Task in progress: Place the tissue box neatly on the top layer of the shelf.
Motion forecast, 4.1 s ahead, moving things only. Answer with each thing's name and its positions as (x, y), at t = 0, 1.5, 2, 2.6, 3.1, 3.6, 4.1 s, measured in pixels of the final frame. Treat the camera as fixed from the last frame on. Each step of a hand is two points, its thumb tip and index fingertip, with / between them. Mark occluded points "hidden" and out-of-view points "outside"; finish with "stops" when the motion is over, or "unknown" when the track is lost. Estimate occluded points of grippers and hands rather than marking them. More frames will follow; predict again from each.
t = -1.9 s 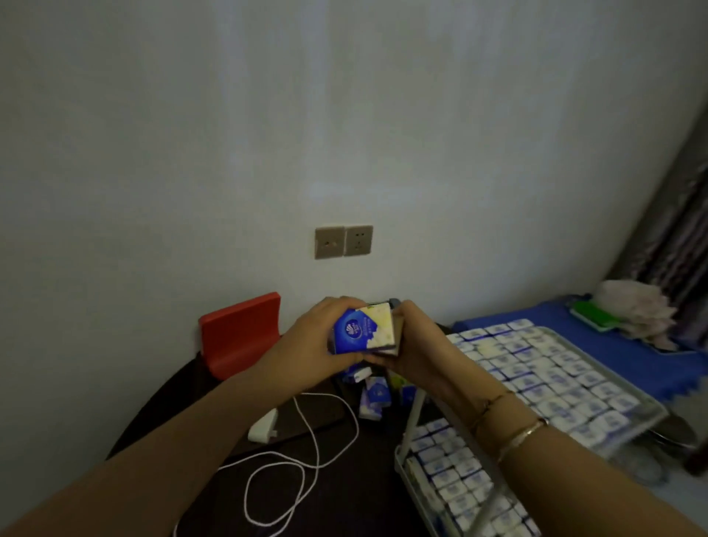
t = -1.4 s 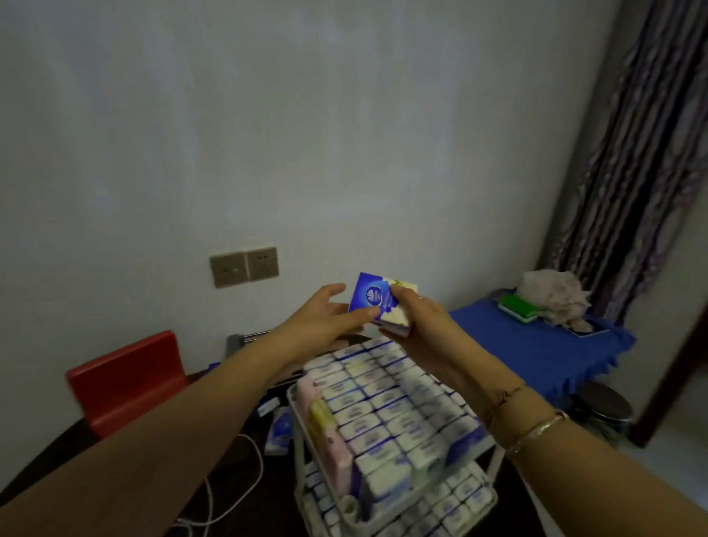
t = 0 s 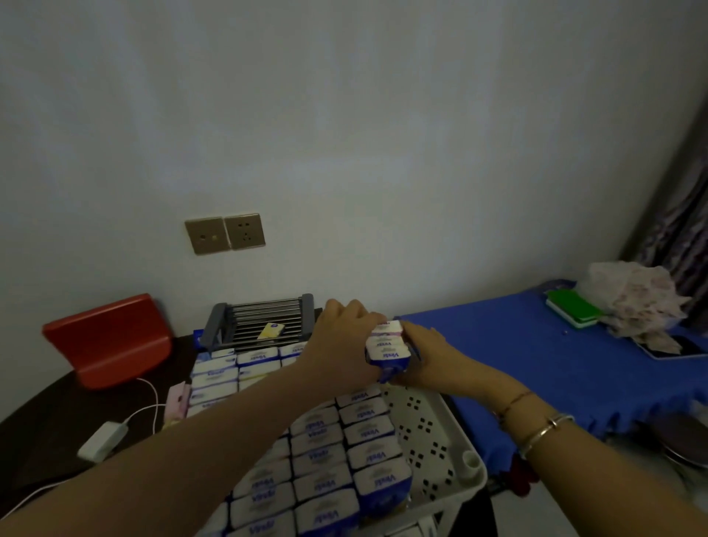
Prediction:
light blue tissue pack: hidden (194, 365) (194, 365) (201, 360) (162, 366) (16, 386) outside
pair of blue tissue packs: hidden (223, 367) (223, 367) (225, 360) (205, 358) (35, 343) outside
left hand: (398, 359)/(382, 332) (41, 401)/(66, 377) (119, 396)/(135, 376) (199, 379)/(212, 353) (168, 375)/(168, 358) (17, 362)/(52, 358) outside
right hand: (384, 381)/(384, 329) (96, 388)/(108, 340) (185, 386)/(209, 369) (208, 359)/(236, 347) (191, 355)/(212, 346) (18, 342)/(61, 322) outside

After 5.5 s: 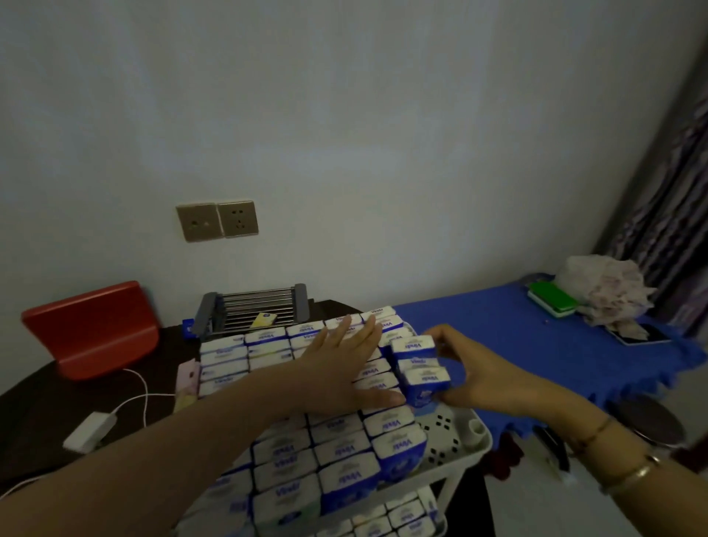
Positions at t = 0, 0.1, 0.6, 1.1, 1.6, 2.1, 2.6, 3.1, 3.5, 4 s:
pair of blue and purple tissue packs: (230, 401) (230, 401) (230, 401) (230, 401) (230, 401) (230, 401) (229, 392) (156, 395) (129, 399) (87, 399)
light blue tissue pack: (212, 376) (212, 376) (212, 376) (212, 376) (212, 376) (212, 376) (212, 376) (212, 376) (212, 376) (179, 382)
left hand: (398, 399)/(381, 324) (397, 401)/(381, 325) (395, 401)/(400, 336) (351, 363)/(361, 310) (35, 383)/(85, 340) (86, 395)/(104, 372) (156, 413)/(171, 395) (155, 380)/(173, 379) (135, 379)/(150, 381) (86, 377)/(105, 379)
right hand: (426, 392)/(417, 345) (419, 389)/(410, 337) (410, 404)/(398, 349) (434, 357)/(410, 309) (124, 355)/(113, 317) (170, 389)/(192, 370) (209, 405)/(247, 369) (157, 390)/(160, 382) (162, 388)/(177, 381) (163, 402)/(198, 366)

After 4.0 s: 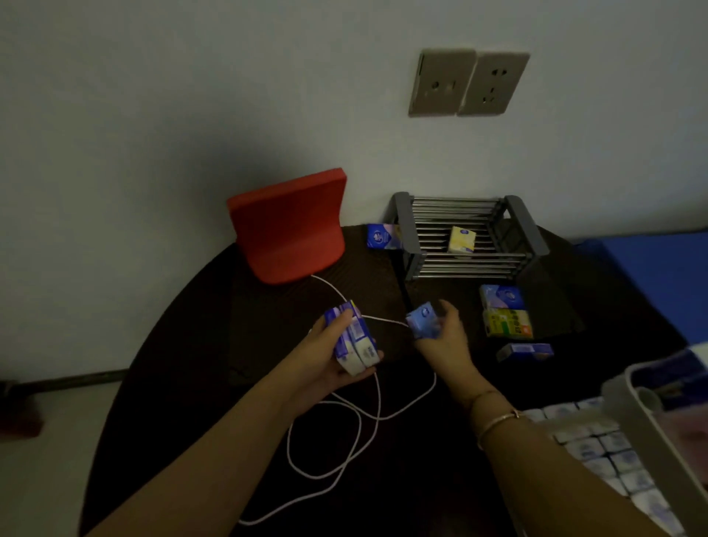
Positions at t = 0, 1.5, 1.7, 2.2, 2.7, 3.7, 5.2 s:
pair of blue and purple tissue packs: (353, 338) hidden hidden outside outside outside hidden
light blue tissue pack: (424, 321) outside outside outside outside outside hidden
left hand: (354, 312)/(357, 311) outside unknown

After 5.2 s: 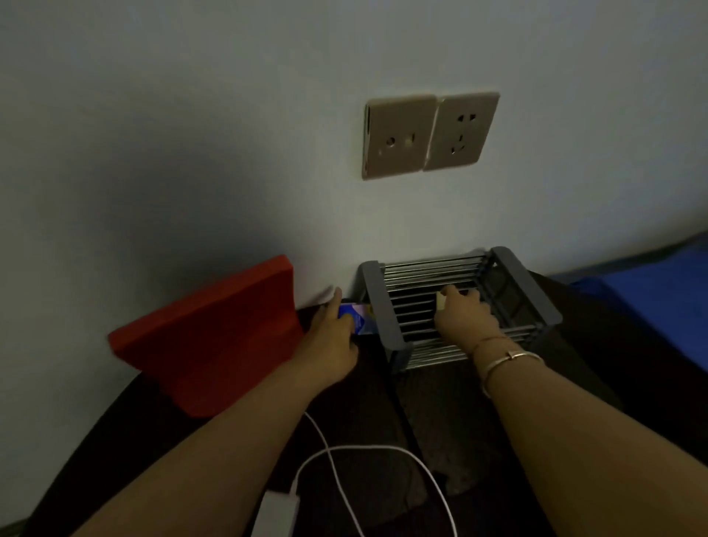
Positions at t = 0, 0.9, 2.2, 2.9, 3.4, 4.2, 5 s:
blue and pink tissue pack: (356, 319) (342, 501) hidden hidden hidden hidden hidden
yellow and blue tissue pack: (444, 301) (578, 443) hidden hidden hidden hidden hidden
left hand: (349, 341)/(351, 333) (339, 531)/(365, 509) unknown
right hand: (440, 312)/(447, 291) (491, 389)/(492, 312) unknown

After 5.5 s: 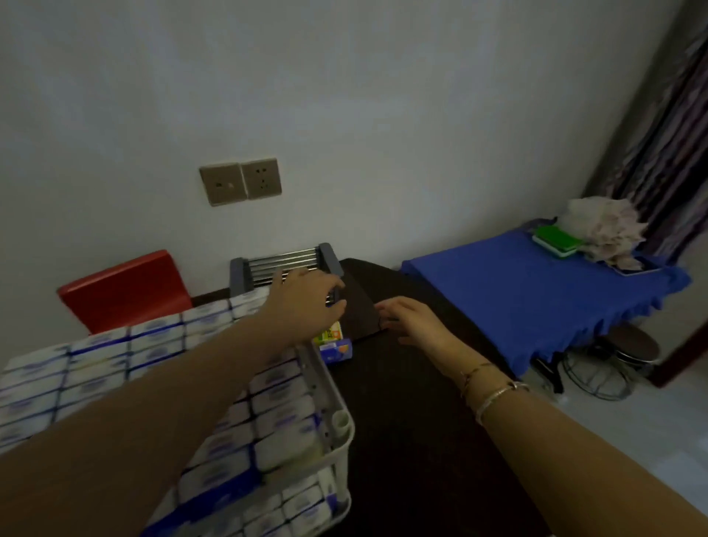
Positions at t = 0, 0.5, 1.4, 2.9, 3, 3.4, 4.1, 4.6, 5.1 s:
green and yellow tissue pack: (331, 333) (331, 333) (337, 308) (303, 320) (296, 320) hidden hidden hidden (295, 313)
blue tissue pack: (335, 351) (335, 351) (347, 321) (250, 312) (252, 317) (303, 320) (305, 357) stops
left hand: (345, 297)/(344, 281) (337, 325)/(330, 316) (341, 315)/(330, 308) (244, 256)/(241, 267) (245, 270)/(237, 275) (307, 282)/(304, 277) (309, 328)/(309, 302) (321, 293)/(315, 275) (349, 301)/(337, 294)
right hand: (382, 302)/(372, 303) (365, 319)/(353, 314) (338, 324)/(338, 302) (309, 333)/(289, 288) (297, 337)/(277, 297) (318, 322)/(301, 286) (312, 374)/(311, 361) (347, 332)/(351, 327) (383, 305)/(376, 298)

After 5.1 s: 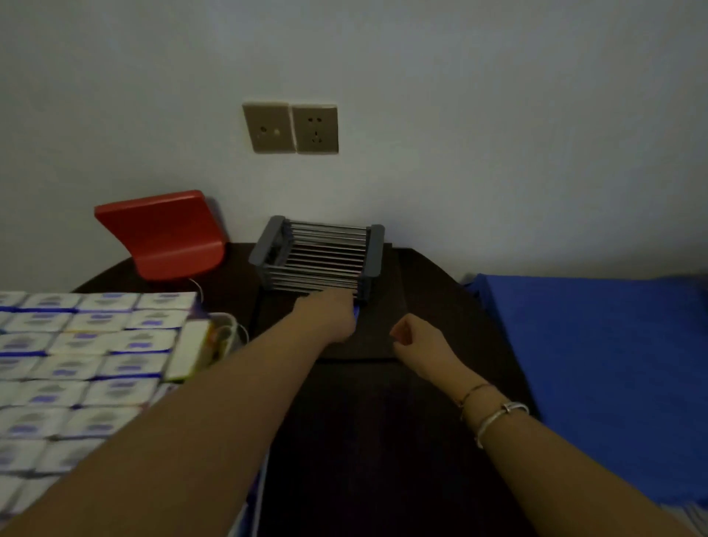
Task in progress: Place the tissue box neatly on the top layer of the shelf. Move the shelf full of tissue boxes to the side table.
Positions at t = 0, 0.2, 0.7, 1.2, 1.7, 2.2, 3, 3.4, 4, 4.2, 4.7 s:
white two-tier shelf of tissue packs: (105, 415) (105, 415) (105, 415) (105, 415) (105, 415) (105, 415) (105, 415) (126, 436) (356, 456) (377, 455) (384, 456)
blue and purple tissue pack: (354, 313) (346, 313) (362, 300) (322, 298) (125, 502) outside hidden hidden hidden hidden hidden
left hand: (352, 322)/(346, 305) (362, 324)/(339, 303) (378, 305)/(359, 295) (343, 280)/(314, 291) (28, 385)/(88, 368) (18, 526)/(11, 423) outside outside outside outside outside
right hand: (396, 343)/(392, 329) (408, 335)/(400, 324) (391, 325)/(387, 296) (304, 326)/(318, 266) outside/(123, 428) outside/(40, 518) (169, 419)/(236, 368) (187, 498)/(210, 452) outside outside outside/(625, 536)

